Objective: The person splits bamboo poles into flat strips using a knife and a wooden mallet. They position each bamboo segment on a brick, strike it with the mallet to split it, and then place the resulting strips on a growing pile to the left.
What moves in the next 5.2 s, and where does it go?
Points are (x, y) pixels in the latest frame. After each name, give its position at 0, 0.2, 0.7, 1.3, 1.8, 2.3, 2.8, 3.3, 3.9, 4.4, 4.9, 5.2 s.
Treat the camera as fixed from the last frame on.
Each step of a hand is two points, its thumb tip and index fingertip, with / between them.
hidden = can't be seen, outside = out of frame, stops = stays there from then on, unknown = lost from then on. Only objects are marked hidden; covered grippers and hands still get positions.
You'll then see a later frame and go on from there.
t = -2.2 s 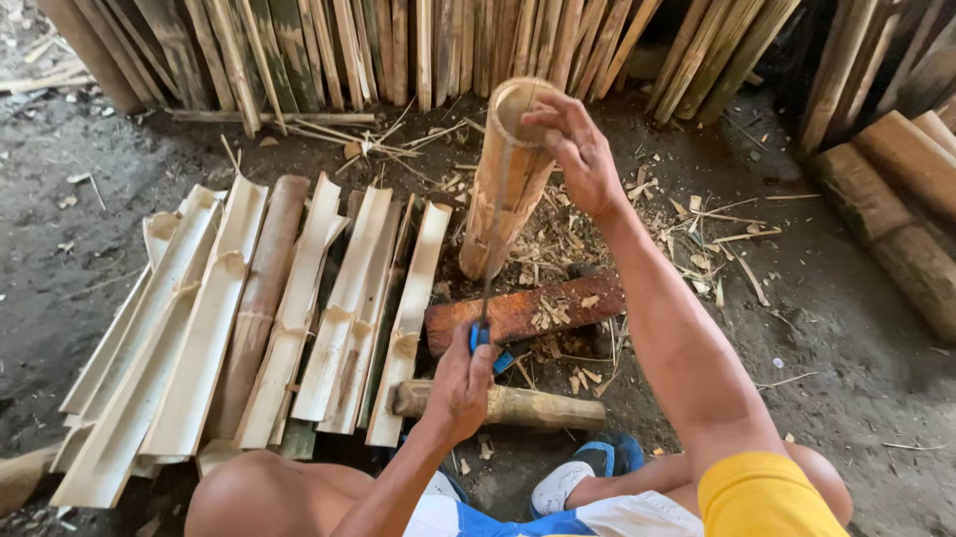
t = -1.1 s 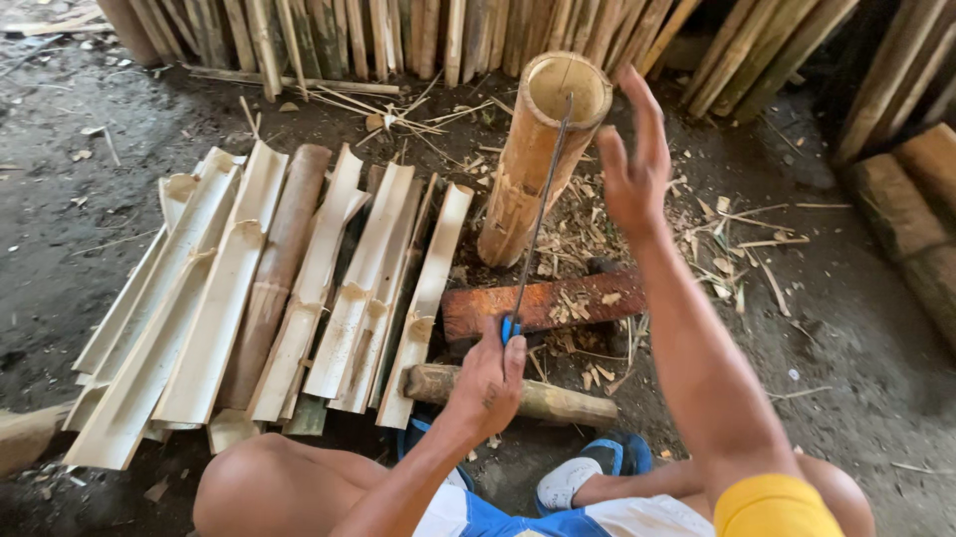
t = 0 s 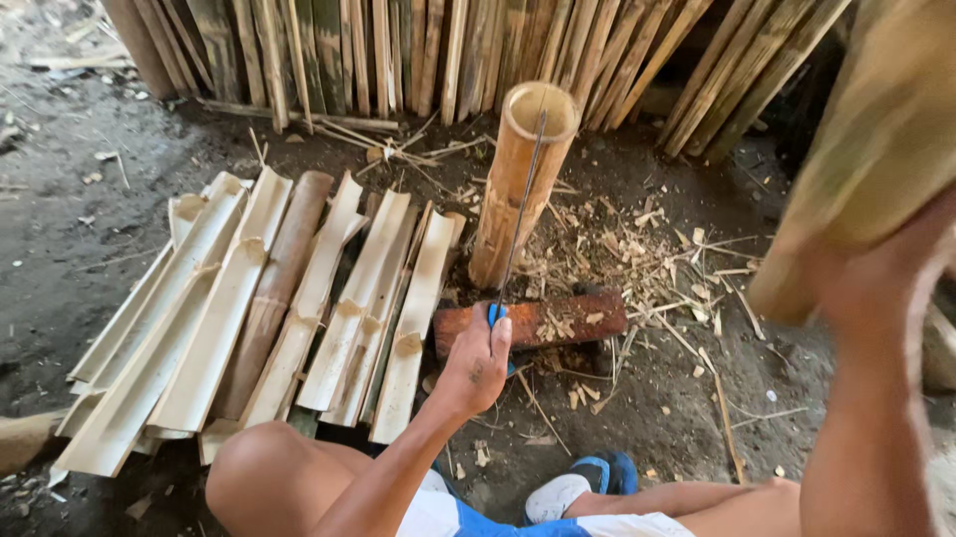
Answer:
blue-handled knife: (509, 261) (503, 263) (482, 274) (478, 277) (484, 367) (479, 360) (594, 336) stops
frayed wooden club mallet: (874, 134) (812, 68) (767, 73) (632, 91) (536, 330) (522, 428) stops
tan bamboo piece: (521, 186) (516, 183) (511, 188) (509, 183) (548, 194) (493, 175) (569, 250) (587, 270) (487, 268) (513, 264) (506, 251) (547, 257)
split bamboo piece: hidden hidden hidden hidden hidden hidden hidden hidden (627, 279) (673, 224) (611, 274) (612, 273)
left hand: (505, 319)/(495, 316) (498, 316)/(492, 317) (483, 316)/(468, 308) (478, 318)/(464, 311) (471, 419)/(454, 400) (468, 422)/(451, 397) (578, 311)/(593, 285) (626, 321)/(622, 318) (536, 279)/(516, 272) (547, 283)/(552, 276) (545, 269)/(559, 232) (528, 248)/(523, 234)
right hand: (812, 219)/(907, 180) (696, 177)/(700, 155) (672, 117)/outside (596, 204)/(663, 106) (565, 368)/(580, 333) (501, 164)/(517, 134) (613, 264)/(628, 251) (652, 255)/(646, 241) (726, 286)/(730, 289) (768, 264)/(766, 286) (674, 328)/(686, 335) (552, 266)/(575, 238)

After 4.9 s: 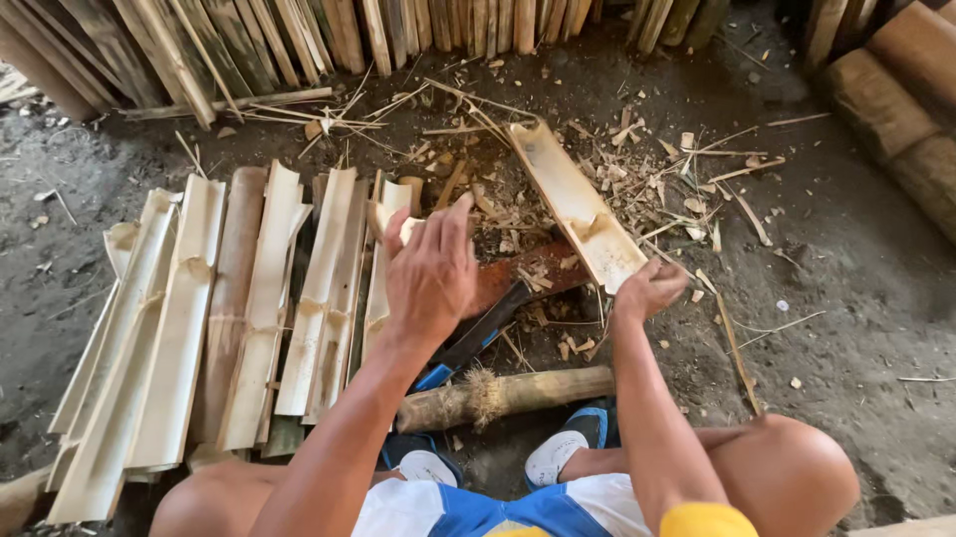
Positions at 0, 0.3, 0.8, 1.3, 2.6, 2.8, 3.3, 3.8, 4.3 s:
blue-handled knife: (478, 334) (478, 334) (479, 338) (456, 318) (445, 271) (445, 266) (449, 264) (445, 255) (419, 245)
frayed wooden club mallet: (505, 397) (505, 397) (505, 397) (505, 397) (505, 397) (505, 397) (505, 397) (505, 397) (602, 273)
tan bamboo piece: (411, 227) (461, 223) (440, 207) (443, 154) (426, 177) (426, 177) (433, 173) (436, 171) (412, 153)
split bamboo piece: (578, 209) (555, 219) stops
left hand: (465, 235)/(465, 192) (438, 217)/(424, 204) (453, 384)/(444, 371) (437, 374)/(422, 365) (461, 358)/(478, 343) (462, 357)/(479, 344) (464, 356)/(480, 343) (461, 345)/(480, 336) (452, 293)/(478, 287)
right hand: (653, 256)/(669, 260) (474, 231)/(486, 196) (470, 230)/(487, 211) (477, 113)/(484, 104) (466, 132)/(457, 144) (462, 130)/(461, 144) (504, 123)/(488, 98) (542, 412)/(528, 370) (652, 331)/(657, 289)

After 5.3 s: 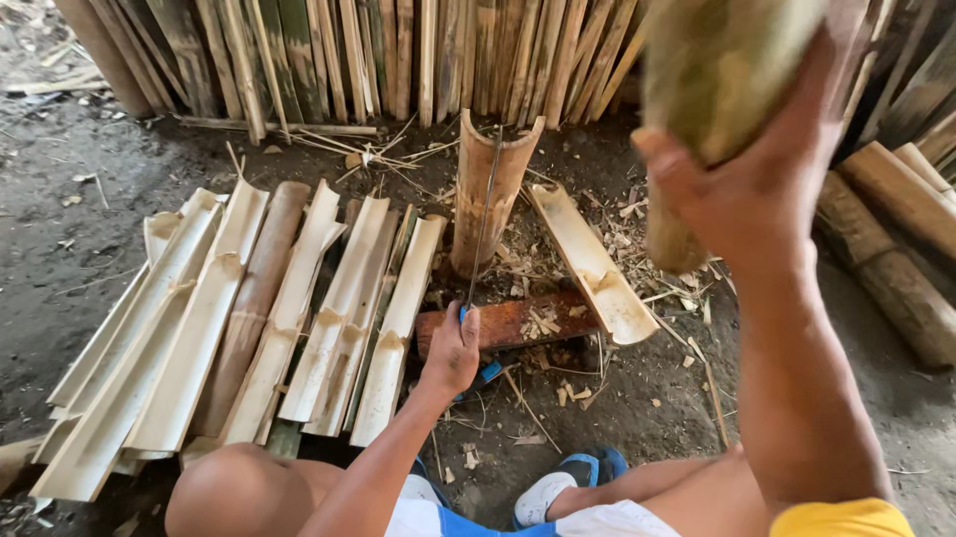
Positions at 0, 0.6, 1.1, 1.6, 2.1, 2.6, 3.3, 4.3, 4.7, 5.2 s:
blue-handled knife: (478, 257) (476, 252) (471, 281) (462, 295) (460, 302) (479, 309) (484, 354) stops
frayed wooden club mallet: (724, 82) (674, 61) (524, 134) (476, 193) (483, 228) (548, 357) (575, 378) stops
tan bamboo piece: (490, 191) (494, 186) (489, 218) (503, 151) (509, 168) (516, 214) (516, 260) (437, 236) (350, 240) (354, 283)
pale bamboo strip: hidden hidden hidden hidden hidden hidden hidden (550, 254) (463, 224) (385, 313)
left hand: (474, 311)/(473, 316) (474, 297)/(460, 291) (473, 297)/(466, 295) (474, 298)/(462, 297) (467, 316)/(455, 312) (468, 350)/(450, 349) (518, 295)/(495, 246) (416, 268)/(408, 257) (314, 322)/(317, 300) (332, 405)/(332, 378)
right hand: (642, 151)/(743, 50) (611, 142)/(680, 48) (553, 248)/(593, 160) (512, 273)/(533, 190) (531, 302)/(539, 243) (584, 423)/(606, 374) (516, 292)/(535, 276) (586, 266)/(600, 261) (458, 290)/(457, 282) (356, 432)/(350, 417)

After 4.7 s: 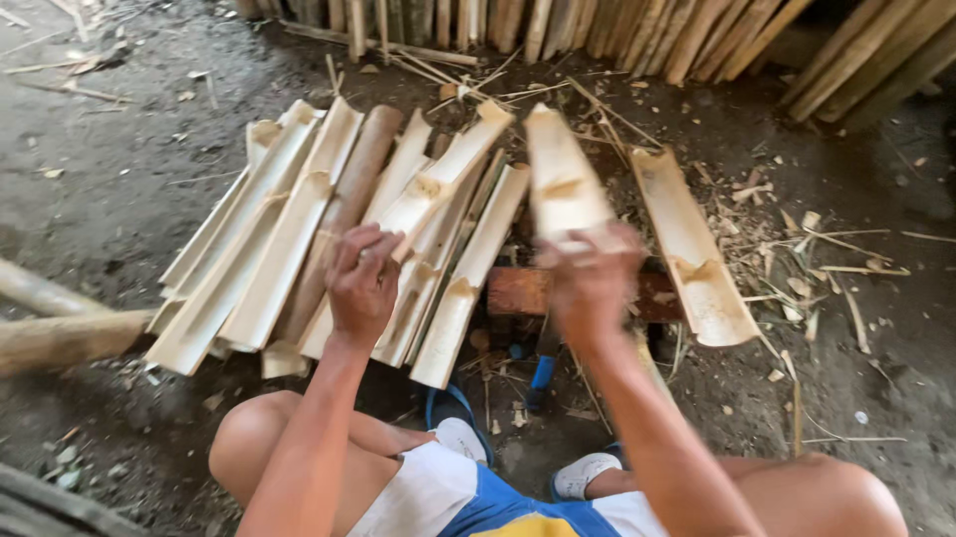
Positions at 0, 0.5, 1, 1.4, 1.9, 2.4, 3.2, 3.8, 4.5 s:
blue-handled knife: (547, 351) (547, 351) (574, 317) (578, 313) (666, 218) (664, 249) (741, 273) (755, 287) (779, 275)
tan bamboo piece: (441, 179) (433, 221) (433, 237) stops
split bamboo piece: (692, 246) (692, 246) (692, 246) (736, 237) (841, 203) (686, 216) (754, 196) (773, 201) (794, 195)
pale bamboo strip: (565, 179) (459, 258) stops
left hand: (390, 258)/(396, 238) (393, 336)/(396, 310) (546, 378)/(531, 370) (559, 381)/(538, 384) (565, 283)/(558, 274) (554, 315)/(557, 296) (622, 342)/(620, 321) (632, 352)/(629, 333) (633, 345)/(630, 328)
right hand: (543, 251)/(545, 243) (413, 368)/(409, 353) (663, 331)/(677, 312) (686, 351)/(702, 336) (805, 198)/(820, 213) (647, 215)/(676, 178) (807, 90)/(768, 49) (756, 109)/(766, 47) (684, 277)/(682, 278)

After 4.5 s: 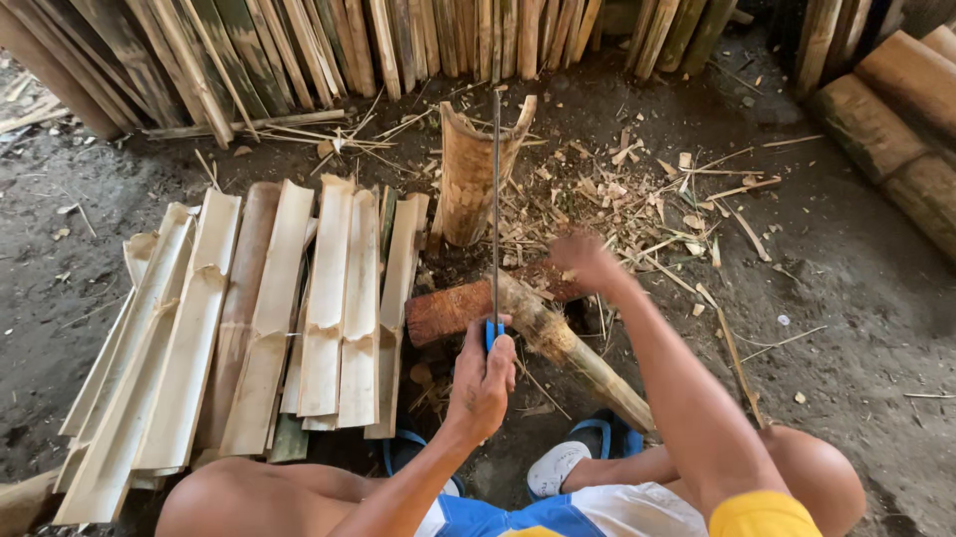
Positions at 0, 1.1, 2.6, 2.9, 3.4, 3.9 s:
blue-handled knife: (496, 246) (485, 279) (442, 276) (451, 253) (466, 274) (460, 287)
frayed wooden club mallet: (565, 343) (477, 164) (443, 165) (566, 32) (528, 264) (535, 338)
split bamboo piece: (478, 176) (449, 218) (484, 113) (472, 146) (504, 157) (486, 187)
left hand: (504, 337)/(507, 322) (505, 341)/(495, 334) (453, 295)/(441, 288) (458, 296)/(443, 288) (466, 324)/(453, 321) (464, 346)/(446, 342)
right hand: (566, 257)/(568, 257) (562, 261)/(573, 158) (495, 252)/(523, 175) (540, 181)/(602, 85) (536, 348)/(570, 309) (528, 268)/(586, 235)

